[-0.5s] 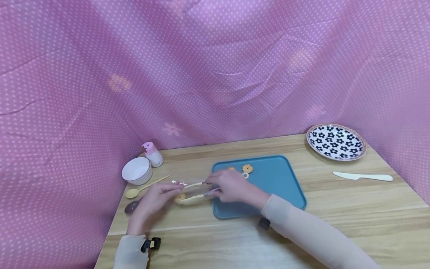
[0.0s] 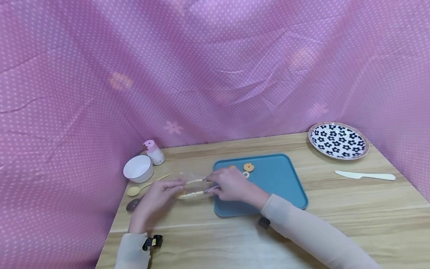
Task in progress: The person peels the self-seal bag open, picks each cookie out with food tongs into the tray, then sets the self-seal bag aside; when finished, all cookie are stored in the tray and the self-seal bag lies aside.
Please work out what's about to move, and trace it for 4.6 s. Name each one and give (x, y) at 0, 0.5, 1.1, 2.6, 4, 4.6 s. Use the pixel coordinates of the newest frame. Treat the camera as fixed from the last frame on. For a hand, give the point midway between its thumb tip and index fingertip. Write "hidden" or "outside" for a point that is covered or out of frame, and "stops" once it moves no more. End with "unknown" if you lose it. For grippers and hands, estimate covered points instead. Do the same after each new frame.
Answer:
cream-tipped food tongs: (209, 185) (213, 186) (216, 186) (207, 191) (261, 171) (302, 170)
round golden cookie: (180, 194) (183, 192) (186, 191) (181, 201) (229, 173) (269, 169)
left hand: (181, 185) (181, 186) (182, 186) (185, 189) (176, 188) (173, 187)
right hand: (204, 186) (208, 185) (212, 185) (205, 191) (258, 171) (299, 170)

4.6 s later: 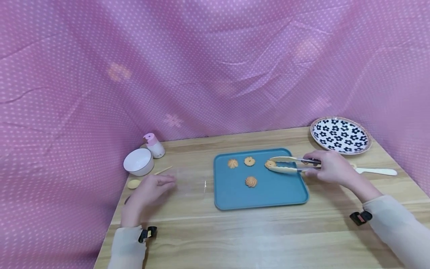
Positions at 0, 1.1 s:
cream-tipped food tongs: (304, 165) (356, 195)
right hand: (300, 165) (346, 196)

